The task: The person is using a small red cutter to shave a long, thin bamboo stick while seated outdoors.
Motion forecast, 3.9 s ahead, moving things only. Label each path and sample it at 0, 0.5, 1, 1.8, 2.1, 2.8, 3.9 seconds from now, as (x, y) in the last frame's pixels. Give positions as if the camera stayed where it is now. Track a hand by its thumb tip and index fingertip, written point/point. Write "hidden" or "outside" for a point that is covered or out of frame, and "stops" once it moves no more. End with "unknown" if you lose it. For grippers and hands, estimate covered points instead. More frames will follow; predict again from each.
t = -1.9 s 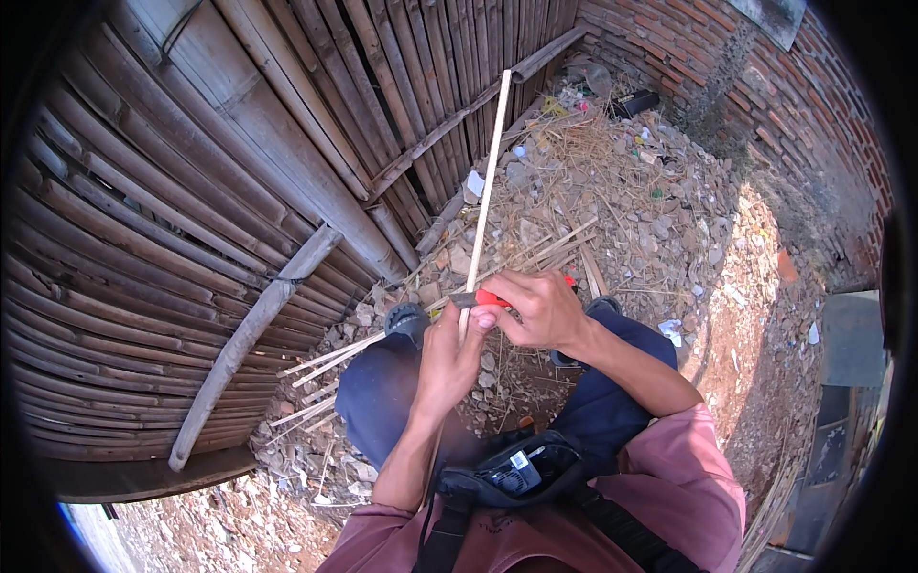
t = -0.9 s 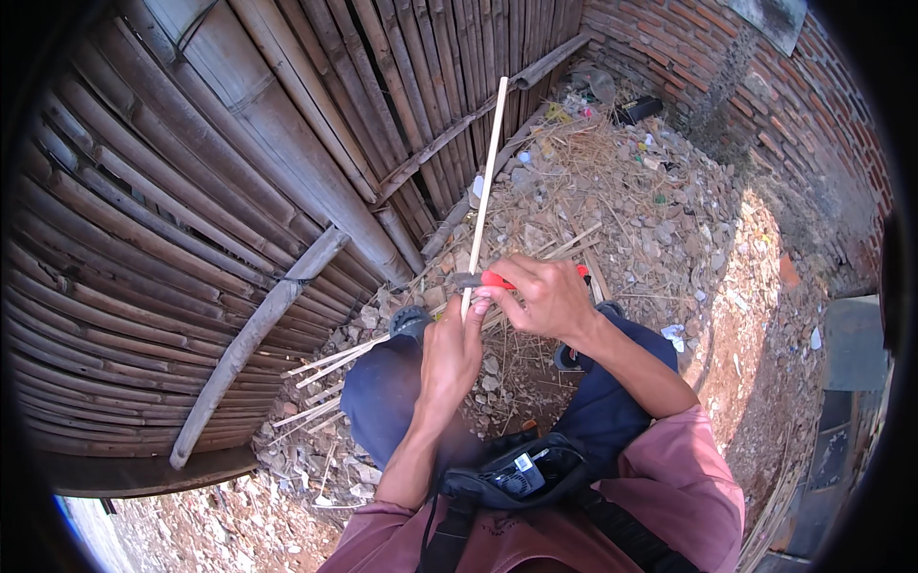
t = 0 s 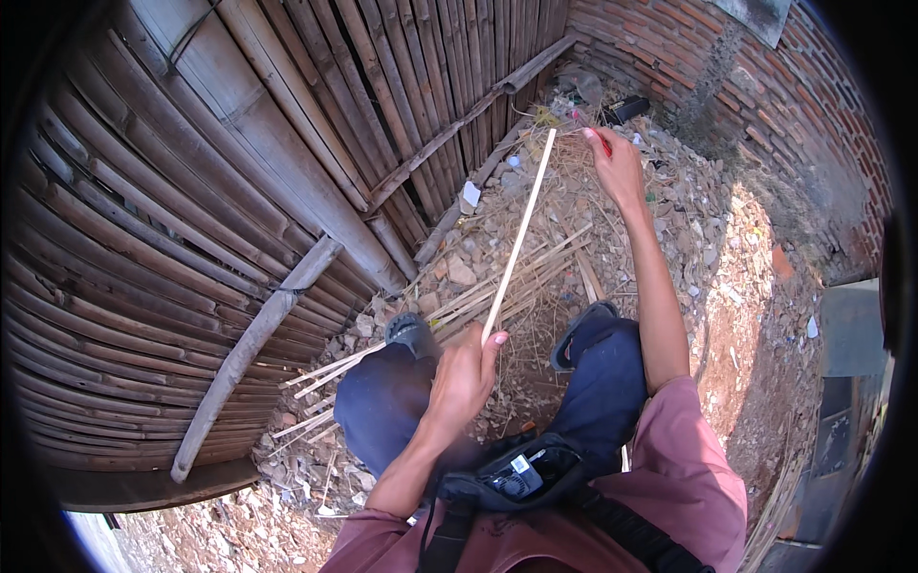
long thin bamboo stick: (495, 308) (481, 285) (474, 282) (473, 286) stops
small red cutter: (604, 145) (558, 207) (497, 303) (491, 319) (490, 315) (489, 309) (491, 305)
left hand: (498, 331)/(484, 343) (472, 313)/(492, 335) (493, 319)/(483, 308) (499, 332)/(469, 307) (494, 327)/(467, 309) (488, 320)/(457, 316) (484, 311)/(470, 312)
right hand: (585, 132)/(591, 141) (539, 207)/(546, 202) (491, 317)/(496, 301) (487, 336)/(488, 316) (483, 332)/(492, 313) (487, 321)/(494, 306) (485, 309)/(496, 301)

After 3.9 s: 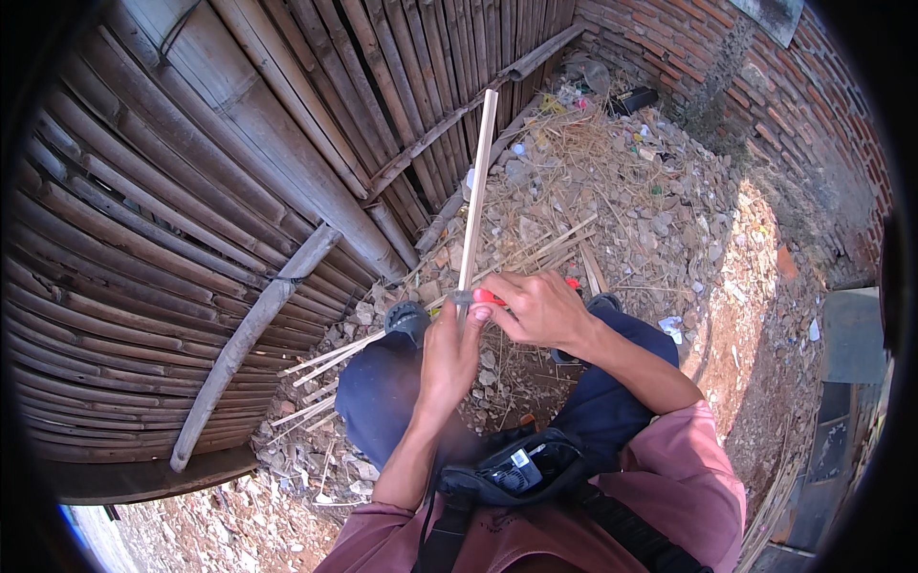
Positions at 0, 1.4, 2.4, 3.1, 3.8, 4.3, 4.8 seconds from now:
long thin bamboo stick: (466, 278) (459, 273) (461, 269) (458, 293) (476, 330) (454, 360) (480, 289)
small red cutter: (491, 298) (485, 287) (489, 284) (496, 266) (553, 186) (576, 199) (599, 212)
left hand: (483, 304)/(470, 304) (466, 306)/(458, 309) (466, 311)/(456, 317) (467, 317)/(454, 326) (479, 358)/(467, 366) (457, 394)/(449, 399) (478, 300)/(486, 332)
right hand: (484, 303)/(496, 294) (479, 297)/(489, 286) (480, 294)/(493, 283) (483, 277)/(496, 266) (534, 189)/(541, 183) (577, 207)/(590, 213) (604, 165)/(562, 165)

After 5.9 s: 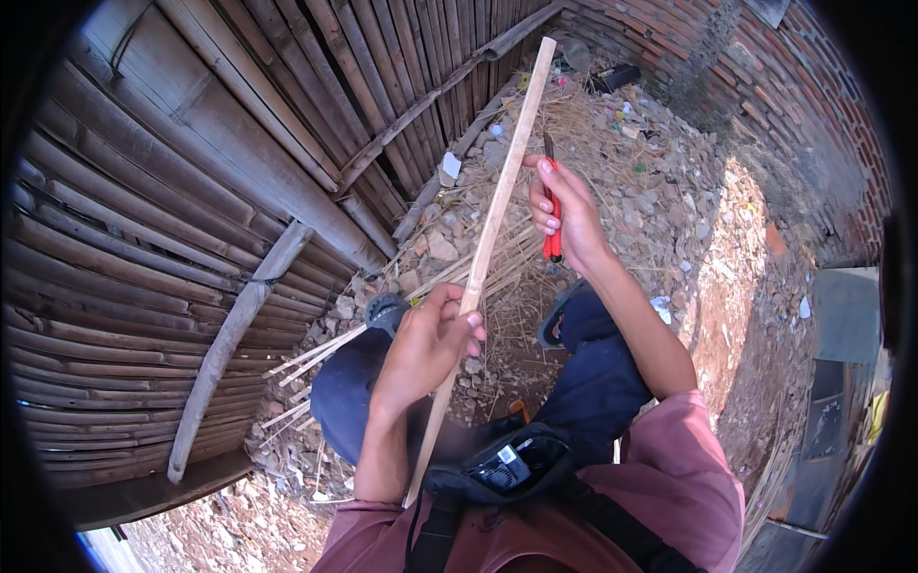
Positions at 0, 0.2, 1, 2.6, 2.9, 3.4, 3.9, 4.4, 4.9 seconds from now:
long thin bamboo stick: (480, 264) (473, 247) (479, 249) (459, 250) (460, 245) (455, 247) (453, 243) (456, 245) (450, 262)
small red cutter: (552, 212) (544, 217) (526, 229) (484, 282) (488, 265) (485, 274) (484, 266) (484, 267) (486, 256)
left hand: (476, 316)/(475, 303) (471, 303)/(466, 283) (480, 301)/(463, 262) (487, 295)/(471, 288) (481, 287)/(469, 287) (480, 286)/(462, 287) (471, 279)/(460, 283) (476, 278)/(465, 282) (470, 274)/(470, 281)
right hand: (540, 164)/(528, 171) (528, 190)/(516, 184) (490, 235)/(494, 214) (470, 296)/(482, 280) (472, 277)/(482, 262) (481, 288)/(478, 269) (475, 277)/(484, 261) (483, 280)/(479, 261) (473, 266)/(483, 254)

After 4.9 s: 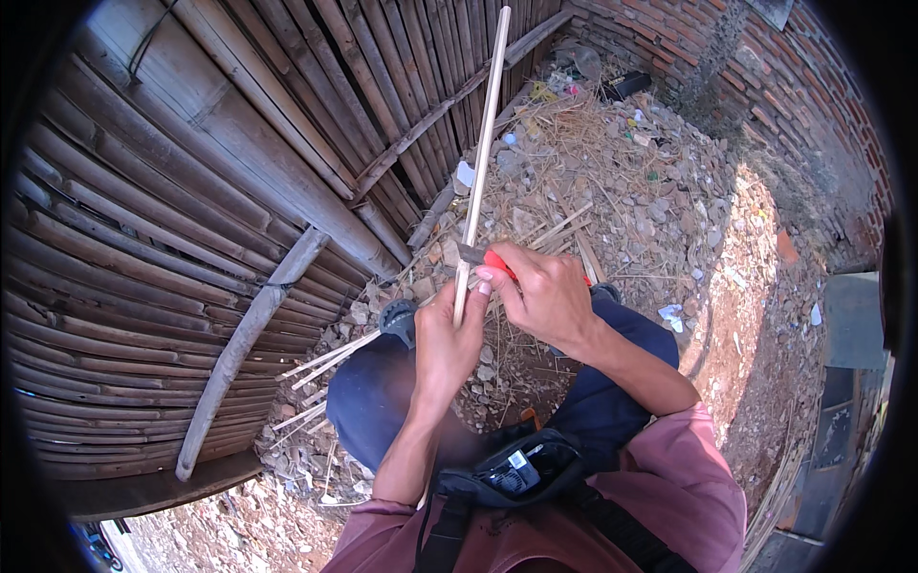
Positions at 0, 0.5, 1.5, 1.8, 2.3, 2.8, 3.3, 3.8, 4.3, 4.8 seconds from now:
long thin bamboo stick: (463, 269) (466, 255) (468, 260) (464, 258) (464, 257) (481, 254) (465, 257) stops
small red cutter: (498, 264) (498, 278) (510, 252) (489, 297) (491, 286) (527, 246) (491, 294) (490, 295) (493, 289) (490, 279)
left hand: (482, 282)/(483, 288) (492, 293)/(479, 292) (499, 300)/(476, 308) (506, 309)/(462, 279) (501, 307)/(459, 264) (491, 316)/(469, 265) (497, 311)/(457, 249) (491, 310)/(458, 256) (494, 302)/(463, 270) (486, 291)/(455, 279)
right hand: (485, 274)/(495, 262) (495, 288)/(493, 271) (491, 267)/(502, 254) (483, 312)/(490, 294) (485, 298)/(494, 283) (505, 256)/(514, 246) (482, 309)/(489, 292) (486, 307)/(490, 290) (489, 298)/(494, 285) (485, 289)/(496, 277)

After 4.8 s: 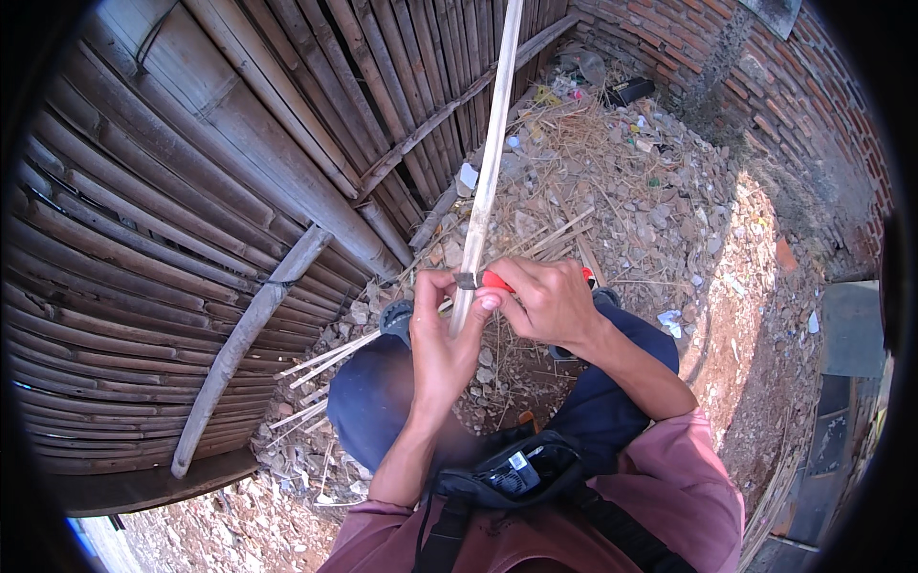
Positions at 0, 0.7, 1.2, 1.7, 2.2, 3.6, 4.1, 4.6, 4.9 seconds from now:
long thin bamboo stick: (472, 258) (494, 273) (475, 256) (473, 256) (480, 262) (489, 265) (477, 263) (475, 252) (473, 254)
small red cutter: (495, 281) (605, 154) (528, 249) (496, 282) (516, 239) (625, 126) (515, 252) (503, 266) (497, 273)
left hand: (491, 293)/(461, 281) (498, 309)/(475, 296) (483, 294)/(473, 282) (493, 298)/(485, 278) (492, 291)/(480, 269) (485, 296)/(486, 301) (481, 293)/(483, 297) stops
right hand: (490, 291)/(502, 279) (583, 153)/(586, 159) (508, 259)/(517, 242) (487, 297)/(486, 278) (497, 248)/(507, 235) (610, 129)/(604, 138) (495, 265)/(507, 249) (493, 279)/(499, 264) (492, 285)/(495, 272)

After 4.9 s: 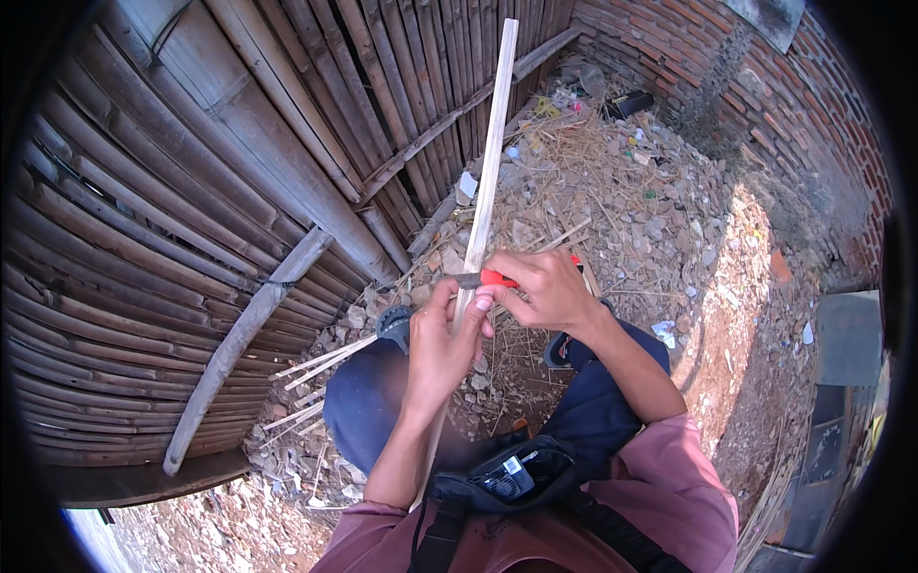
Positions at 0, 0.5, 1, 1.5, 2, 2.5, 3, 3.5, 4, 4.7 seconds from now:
small red cutter: (496, 278) (490, 279) (489, 280) (508, 253) (490, 287) (490, 291) (487, 280) (489, 295) (487, 292) (484, 287)
right hand: (491, 290)/(494, 277) (482, 291)/(490, 277) (478, 289)/(490, 278) (490, 267)/(500, 251) (487, 299)/(483, 283) (487, 301)/(485, 286) (481, 292)/(483, 277) (483, 305)/(483, 292) (483, 301)/(483, 289) (479, 296)/(481, 284)

